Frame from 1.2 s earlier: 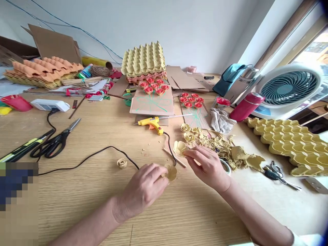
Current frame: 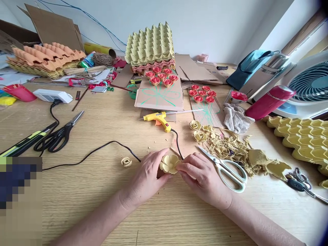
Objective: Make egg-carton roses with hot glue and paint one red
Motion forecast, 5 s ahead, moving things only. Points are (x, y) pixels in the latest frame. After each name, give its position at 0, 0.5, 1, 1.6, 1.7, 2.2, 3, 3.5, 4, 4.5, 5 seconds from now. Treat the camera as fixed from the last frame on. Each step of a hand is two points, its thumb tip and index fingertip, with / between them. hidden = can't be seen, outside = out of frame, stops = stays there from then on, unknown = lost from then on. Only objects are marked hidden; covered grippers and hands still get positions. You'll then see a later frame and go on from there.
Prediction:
larger yellow egg-carton petal cup: (168, 166) (167, 166) (169, 171) (173, 174) (174, 176) (170, 175) (170, 181) (172, 183) (166, 180) (163, 180) (164, 176)
smaller yellow egg-carton petal cup: (170, 163) (168, 163) (171, 168) (179, 172) (180, 172) (188, 168) (175, 181) (174, 181) (166, 180) (163, 180) (164, 177)
left hand: (167, 171)/(171, 151) (166, 170)/(171, 156) (170, 179)/(174, 160) (176, 181)/(180, 164) (174, 179)/(181, 165) (165, 165)/(180, 165) (166, 168)/(183, 166) (172, 175)/(183, 168) (176, 177)/(179, 171) (172, 176)/(174, 175) (173, 176)/(173, 170)
right hand: (181, 169)/(173, 169) (178, 171)/(169, 169) (183, 168)/(176, 164) (185, 163)/(185, 168) (186, 162)/(187, 167) (193, 157)/(193, 163) (180, 170)/(178, 173) (180, 170)/(175, 171) (186, 166)/(182, 166) (185, 168)/(180, 169) (181, 172)/(178, 171)

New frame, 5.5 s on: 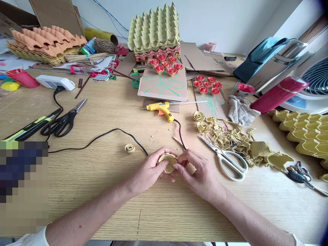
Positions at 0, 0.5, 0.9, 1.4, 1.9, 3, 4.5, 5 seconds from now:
larger yellow egg-carton petal cup: (167, 164) (165, 167) (167, 166) (168, 165) (165, 165) (173, 164) (172, 169) (167, 165)
smaller yellow egg-carton petal cup: (168, 163) (166, 166) (168, 166) (169, 165) (166, 165) (174, 163) (174, 167) (168, 164)
left hand: (177, 160)/(177, 160) (172, 165)/(176, 165) (171, 163)/(174, 160) (168, 162)/(173, 159) (166, 165)/(171, 165) (167, 149)/(180, 159) (167, 162)/(169, 165) (171, 161)/(173, 160)
right hand: (175, 164)/(178, 169) (174, 166)/(177, 167) (175, 164)/(175, 164) (175, 163)/(175, 165) (170, 169)/(172, 165) (182, 153)/(180, 156) (181, 155)/(182, 161) (178, 160)/(181, 165)

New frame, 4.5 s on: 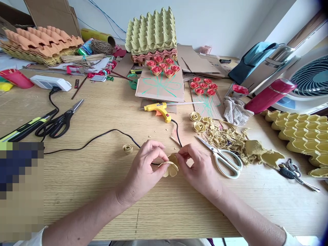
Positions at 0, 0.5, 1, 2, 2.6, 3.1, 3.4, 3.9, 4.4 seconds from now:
smaller yellow egg-carton petal cup: (172, 166) (166, 163) (172, 162) (174, 161) (173, 161) (171, 162) (170, 164) (169, 167) (168, 163)
left hand: (165, 161)/(166, 164) (168, 160)/(171, 159) (171, 154)/(178, 155) (174, 160)/(176, 154) (169, 155)/(177, 154) (168, 152)/(179, 156) (168, 152)/(179, 155) (169, 153)/(179, 161) (173, 165)/(177, 159)
right hand: (178, 154)/(180, 159) (175, 158)/(178, 164) (178, 157)/(178, 160) (180, 155)/(183, 162) (181, 155)/(183, 162) (181, 157)/(184, 164) (180, 158)/(182, 164) (178, 160)/(180, 166) (177, 160)/(179, 165)

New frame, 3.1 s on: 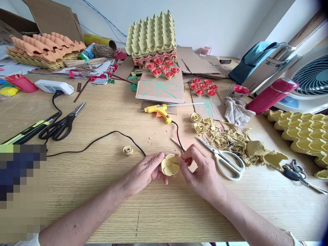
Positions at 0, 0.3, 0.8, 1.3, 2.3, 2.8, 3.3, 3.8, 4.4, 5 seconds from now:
larger yellow egg-carton petal cup: (170, 166) (168, 168) (168, 170) (167, 166) (162, 166) (164, 165) (151, 153) (154, 157) (157, 170) (166, 165)
smaller yellow egg-carton petal cup: (171, 164) (170, 166) (170, 169) (168, 165) (164, 165) (165, 164) (153, 151) (158, 155) (161, 167) (166, 163)
yellow hot glue gun: (159, 111) (159, 111) (159, 111) (159, 111) (159, 111) (159, 111) (159, 111) (158, 111) (191, 114) (215, 131)
left hand: (167, 154)/(179, 157) (168, 154)/(179, 156) (169, 155)/(180, 163) (173, 167)/(178, 161) (164, 163)/(168, 162) (167, 161)/(171, 163) (155, 154)/(158, 153) (155, 158)/(161, 153) (158, 166)/(168, 165) (162, 159)/(169, 159)
right hand: (182, 159)/(184, 166) (181, 160)/(183, 166) (179, 162)/(180, 168) (178, 162)/(179, 166) (172, 165)/(171, 167) (171, 165)/(172, 166) (174, 130)/(174, 126) (162, 118)/(165, 113) (199, 128)/(194, 129) (220, 157)/(204, 144)

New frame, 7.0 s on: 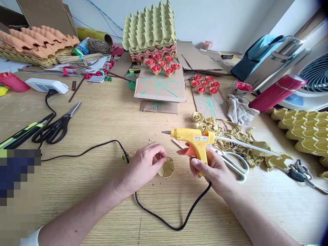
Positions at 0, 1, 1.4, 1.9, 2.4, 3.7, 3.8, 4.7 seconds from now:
smaller yellow egg-carton petal cup: (166, 167) (167, 164) (172, 177) (172, 158) (162, 140) (157, 137) (158, 137) (167, 153)
yellow hot glue gun: (195, 141) (200, 139) (189, 147) (211, 135) (203, 146) (208, 143) (209, 143) (216, 139)
left hand: (162, 157)/(163, 161) (166, 155)/(162, 157) (182, 164)/(171, 169) (172, 158)/(167, 163) (157, 143)/(155, 144) (155, 139)/(154, 143) (155, 140)/(154, 144) (166, 155)/(163, 160)
right hand: (191, 158)/(186, 153) (193, 157)/(190, 151) (184, 170)/(184, 165) (198, 153)/(198, 148) (212, 157)/(191, 159) (211, 155)/(193, 159) (208, 157)/(194, 159) (205, 154)/(199, 153)

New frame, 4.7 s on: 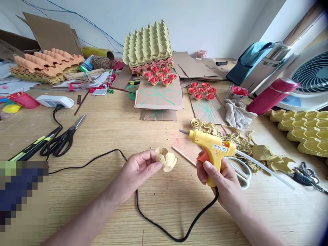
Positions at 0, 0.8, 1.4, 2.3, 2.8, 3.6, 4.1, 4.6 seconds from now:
larger yellow egg-carton petal cup: (161, 154) (161, 154) (162, 157) (177, 174) (179, 175) (180, 181) (179, 181) (183, 187)
smaller yellow egg-carton petal cup: (167, 161) (162, 152) (161, 154) (174, 169) (176, 169) (180, 177) (179, 176) (182, 181)
yellow hot glue gun: (213, 147) (212, 147) (212, 148) (196, 149) (198, 149) (198, 149) (196, 150) (199, 151)
left hand: (166, 163)/(164, 168) (156, 158)/(161, 160) (163, 163)/(162, 155) (174, 177)/(178, 162) (180, 181)/(179, 159) (179, 188)/(184, 167) (179, 188)/(184, 169) (183, 199)/(181, 177)
right hand: (204, 161)/(199, 160) (203, 161)/(200, 159) (202, 161)/(199, 160) (184, 166)/(190, 164) (183, 169)/(190, 166) (183, 167)/(190, 162) (181, 169)/(187, 163) (185, 167)/(189, 166)

